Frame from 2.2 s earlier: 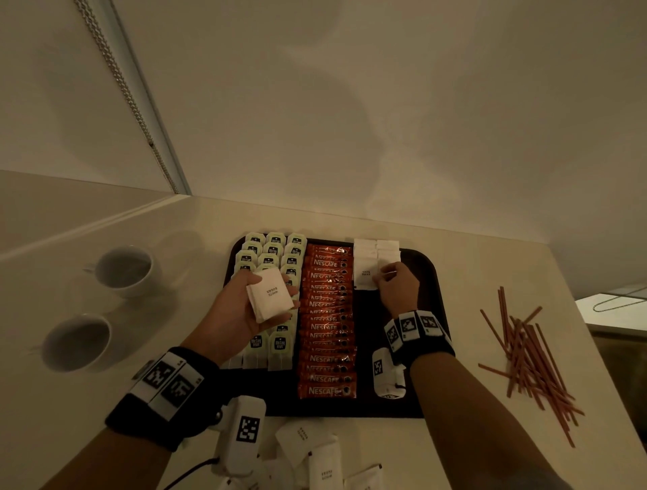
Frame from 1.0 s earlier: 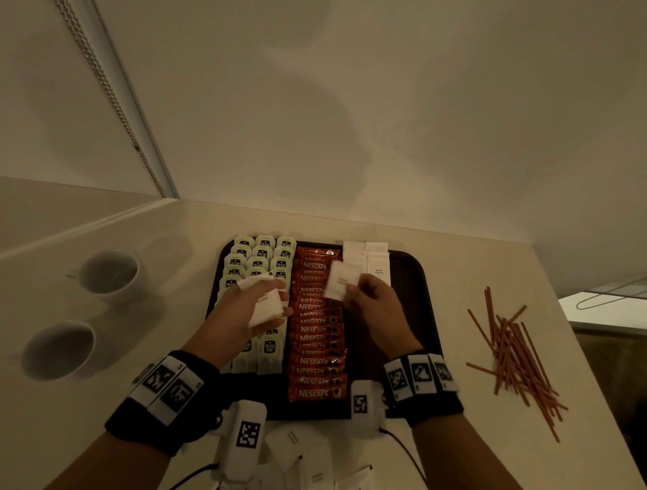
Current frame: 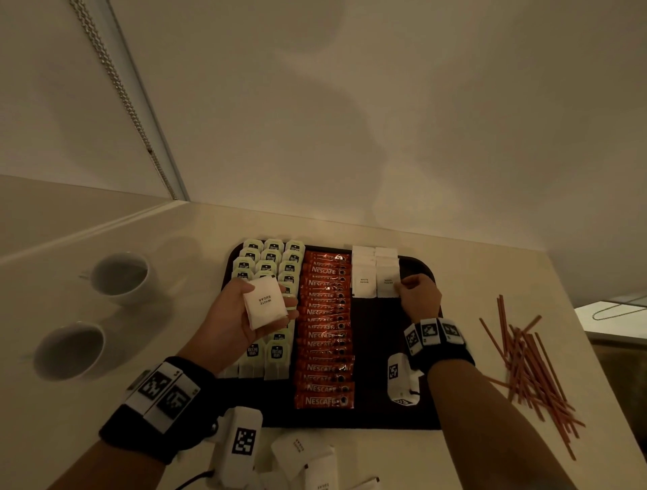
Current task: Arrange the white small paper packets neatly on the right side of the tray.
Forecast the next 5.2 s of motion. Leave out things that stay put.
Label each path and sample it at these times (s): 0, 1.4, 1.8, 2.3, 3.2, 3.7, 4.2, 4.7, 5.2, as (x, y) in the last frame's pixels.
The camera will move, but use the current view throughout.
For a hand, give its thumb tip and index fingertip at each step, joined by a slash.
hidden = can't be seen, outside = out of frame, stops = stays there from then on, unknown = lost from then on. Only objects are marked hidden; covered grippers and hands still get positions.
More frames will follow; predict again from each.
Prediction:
white sugar packet: (265, 301) (304, 280) (323, 287) (365, 276) (364, 286) stops
white sugar packet: hidden hidden (287, 291) (275, 296) (272, 295) (298, 286) (316, 291) (395, 293) (388, 290)
left hand: (254, 284)/(282, 285) (294, 280)/(302, 274) (302, 286)/(307, 276) (277, 291)/(280, 282) (264, 280)/(268, 279) (283, 283)/(288, 281) (306, 303)/(306, 292) (198, 371)/(209, 370) (136, 415)/(150, 413)
right hand: (398, 283)/(405, 283) (308, 286)/(310, 284) (320, 282)/(318, 258) (377, 283)/(374, 274) (377, 291)/(383, 290) (310, 284)/(311, 284) (327, 295)/(328, 289) (410, 294)/(408, 287) (401, 292)/(402, 289)

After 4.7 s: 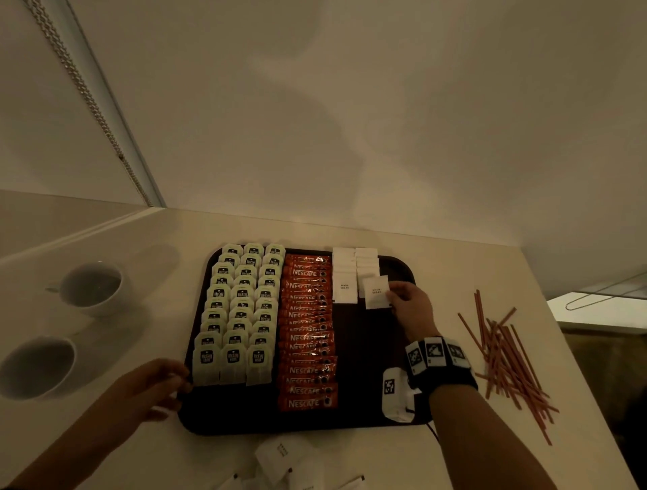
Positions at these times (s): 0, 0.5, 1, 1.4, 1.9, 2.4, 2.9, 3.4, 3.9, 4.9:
bunch of white sugar packets: hidden hidden hidden (287, 473) (270, 476) (285, 476) (342, 471) (300, 417) (259, 387) (267, 359)
white sugar packet: hidden hidden hidden hidden hidden hidden hidden hidden (326, 366) (315, 323)
left hand: (176, 380)/(188, 379) (112, 430)/(127, 427) (109, 431)/(124, 428) (148, 425)/(162, 423) outside outside (238, 461)/(251, 452) (308, 363)/(340, 385) (278, 379)/(296, 320) (303, 319)/(300, 321)
right hand: (390, 293)/(388, 286) (382, 291)/(382, 288) (381, 290)/(385, 288) (335, 374)/(331, 363) outside/(274, 445) outside/(286, 445) (357, 473)/(339, 449) (313, 425)/(296, 372) (322, 391)/(294, 326) (330, 328)/(320, 317)

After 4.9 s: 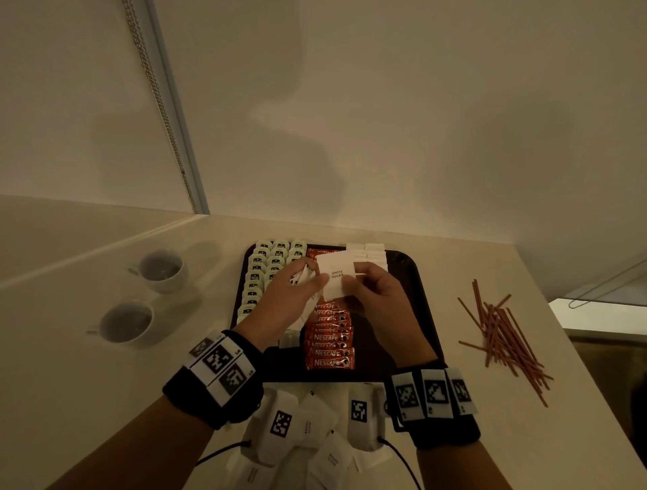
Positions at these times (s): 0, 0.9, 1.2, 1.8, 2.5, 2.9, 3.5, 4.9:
bunch of white sugar packets: (303, 295) (270, 291) (261, 289) (272, 286) (286, 280) (290, 268) (284, 281) (286, 274)
white sugar packet: (337, 275) (361, 281) (359, 278) (357, 277) hidden hidden (357, 261) (357, 261)
white sugar packet: hidden hidden hidden hidden (324, 258) (320, 256) (384, 280) (378, 269)
right hand: (348, 276)/(340, 269) (370, 286)/(371, 284) (368, 282)/(369, 280) (367, 278)/(372, 280) (327, 263)/(327, 253) (330, 267)/(328, 267) (393, 290)/(393, 289) (332, 280)/(328, 277)

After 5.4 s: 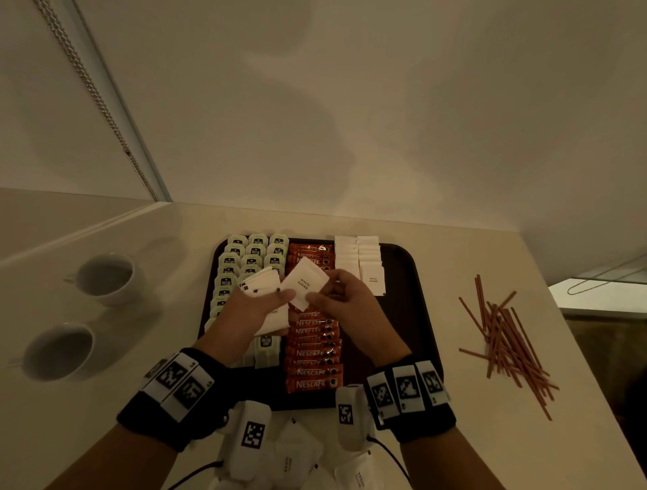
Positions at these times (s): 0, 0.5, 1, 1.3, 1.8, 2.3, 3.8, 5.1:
bunch of white sugar packets: (265, 298) (261, 289) (256, 289) (259, 287) (256, 283) (258, 279) (269, 289) (254, 292)
white sugar packet: (304, 283) (362, 294) (349, 286) (348, 285) hidden hidden hidden hidden
white sugar packet: hidden hidden hidden hidden (294, 288) (300, 293) (372, 284) (372, 284)
white sugar packet: hidden hidden hidden hidden hidden hidden (294, 290) (358, 297)
left hand: (295, 292)/(289, 283) (261, 283)/(274, 270) (256, 283)/(262, 270) (257, 280)/(261, 264) (287, 292)/(282, 280) (278, 274)/(279, 270) (282, 284)/(284, 278) (260, 283)/(263, 279)
right hand: (310, 292)/(316, 277) (370, 298)/(371, 286) (360, 284)/(362, 276) (358, 283)/(366, 280) (303, 273)/(297, 261) (316, 288)/(311, 284) (293, 279)/(290, 257) (368, 298)/(368, 294)

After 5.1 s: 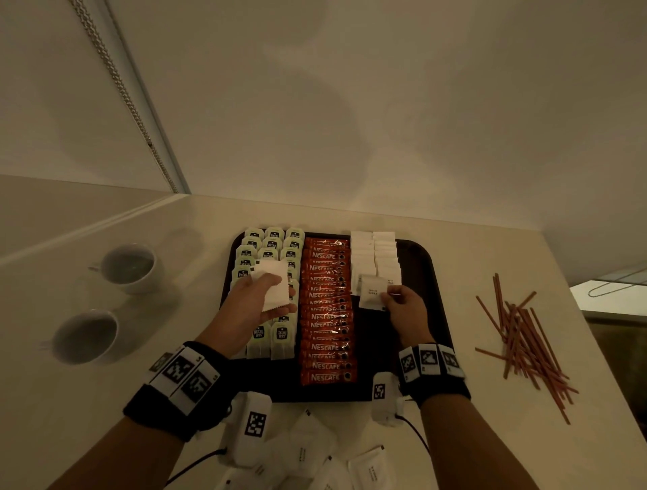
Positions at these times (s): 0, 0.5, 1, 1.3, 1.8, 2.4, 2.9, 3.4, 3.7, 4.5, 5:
white sugar packet: hidden hidden (291, 286) (299, 283) (317, 286) (391, 289) stops
white sugar packet: hidden hidden hidden (269, 276) (268, 274) (267, 281) (270, 284) (307, 296) (303, 295) (367, 298) (364, 295)
left hand: (278, 275)/(281, 271) (264, 273)/(280, 272) (279, 277)/(288, 276) (292, 281)/(288, 267) (281, 263)/(281, 256) (271, 273)/(278, 265) (261, 275)/(280, 267) (297, 291)/(299, 283) (294, 278)/(293, 275) (140, 411)/(154, 407) (132, 423)/(147, 418)
right hand: (383, 294)/(384, 289) (375, 287)/(379, 285) (347, 262)/(348, 264) (305, 275)/(307, 267) (333, 286)/(329, 284) (402, 295)/(401, 294) (401, 294)/(404, 295) (309, 275)/(303, 266) (313, 295)/(313, 294) (379, 301)/(381, 294) (377, 297)/(380, 297)

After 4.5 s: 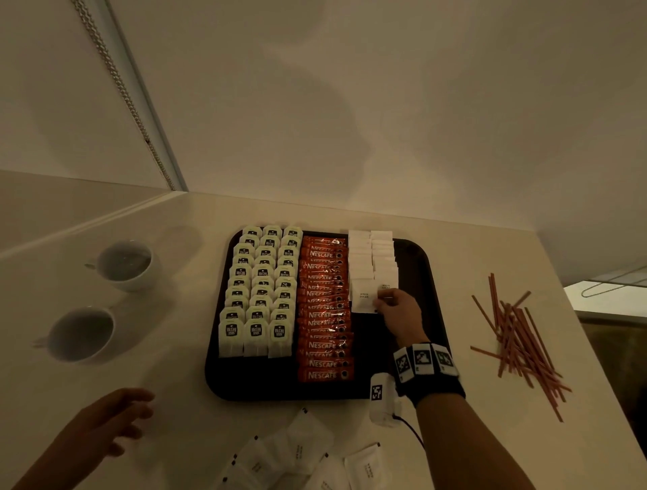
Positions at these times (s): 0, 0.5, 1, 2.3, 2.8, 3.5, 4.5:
bunch of white sugar packets: (303, 441) (303, 441) (303, 441) (296, 404) (293, 370) (298, 349) (295, 319)
white sugar packet: hidden hidden hidden hidden hidden (306, 356) (339, 284)
left hand: (136, 408)/(151, 404) (128, 420)/(143, 416) (194, 419)/(201, 414) (297, 432)/(299, 389) (277, 326)/(333, 358) (308, 319)/(325, 332) (314, 307)/(317, 299)
right hand: (376, 299)/(378, 292) (375, 296)/(377, 296) (334, 400)/(334, 386) (290, 434)/(284, 398) (300, 384)/(273, 315) (311, 335)/(315, 317) (351, 296)/(363, 283)

